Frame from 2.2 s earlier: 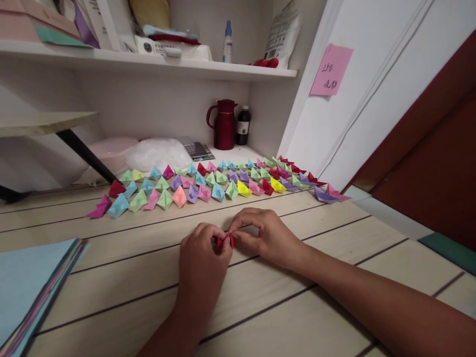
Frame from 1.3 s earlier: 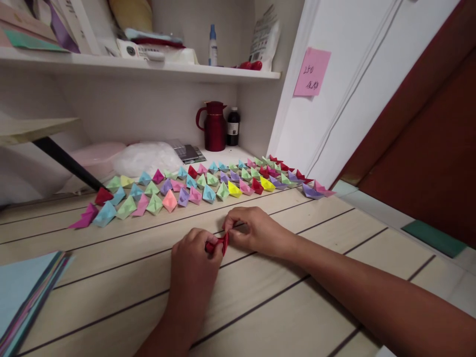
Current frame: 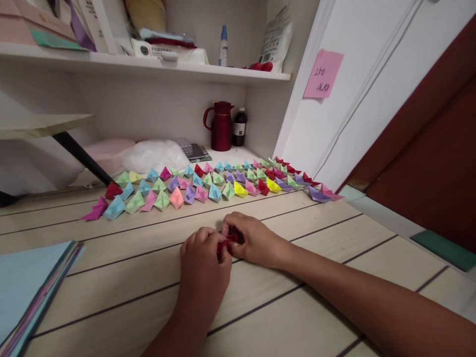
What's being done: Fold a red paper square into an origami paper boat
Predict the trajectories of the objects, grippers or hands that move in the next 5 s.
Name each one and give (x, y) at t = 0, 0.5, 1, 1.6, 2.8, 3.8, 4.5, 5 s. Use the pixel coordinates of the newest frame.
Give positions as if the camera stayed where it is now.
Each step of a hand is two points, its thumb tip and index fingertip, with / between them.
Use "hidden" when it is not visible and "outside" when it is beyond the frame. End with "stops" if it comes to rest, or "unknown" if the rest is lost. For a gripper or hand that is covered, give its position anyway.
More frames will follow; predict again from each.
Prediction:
red origami paper: (226, 243) (225, 248) (228, 245) (228, 248) (234, 244) (235, 241) (234, 237) (222, 226)
left hand: (219, 248)/(226, 245) (216, 252)/(220, 242) (219, 251)/(221, 239) (222, 254)/(223, 240) (225, 250)/(227, 250) (225, 248)/(229, 249) (224, 243)/(229, 246) (211, 226)/(208, 227)
right hand: (232, 246)/(225, 238) (236, 246)/(227, 245) (237, 247)/(222, 236) (237, 245)/(228, 244) (236, 240)/(233, 243) (242, 239)/(233, 239) (237, 236)/(234, 236) (232, 226)/(228, 212)

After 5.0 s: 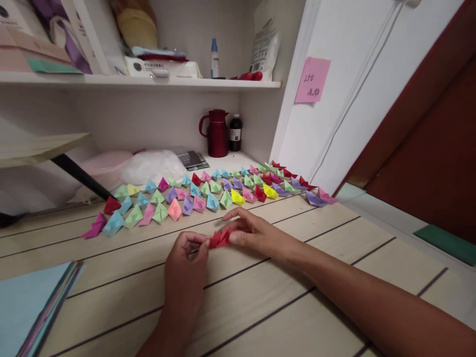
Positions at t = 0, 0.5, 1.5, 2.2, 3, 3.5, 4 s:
left hand: (209, 239)/(205, 241) (207, 246)/(210, 246) (221, 245)/(216, 232) (215, 247)/(214, 237) (221, 244)/(221, 248) (219, 244)/(221, 251) (219, 243)/(210, 234)
right hand: (228, 240)/(224, 224) (228, 252)/(228, 235) (228, 242)/(224, 245) (230, 239)/(224, 240) (227, 242)/(226, 225) (227, 242)/(234, 234) (224, 236)/(236, 234)

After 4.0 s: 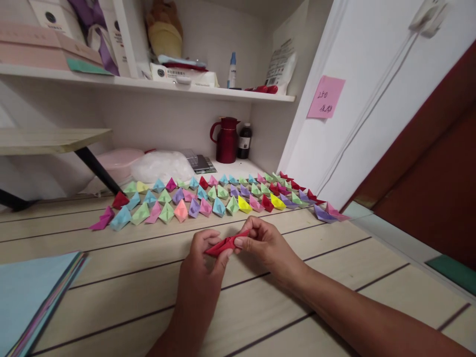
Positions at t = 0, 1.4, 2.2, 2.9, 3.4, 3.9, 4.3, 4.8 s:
red origami paper: (227, 245) (233, 242) (238, 247) (235, 253) (226, 246) (227, 248) (218, 239) (238, 246)
left hand: (227, 248)/(218, 238) (224, 240)/(236, 248) (230, 251)/(231, 258) (232, 248)/(231, 257) (225, 241)/(228, 246) (226, 243)/(234, 256) (213, 239)/(216, 243) (224, 251)/(224, 250)
right hand: (234, 241)/(245, 240) (236, 242)/(235, 221) (232, 256)/(227, 228) (238, 233)/(241, 254) (236, 237)/(231, 255) (223, 269)/(230, 273) (231, 249)/(227, 236) (236, 252)/(240, 252)

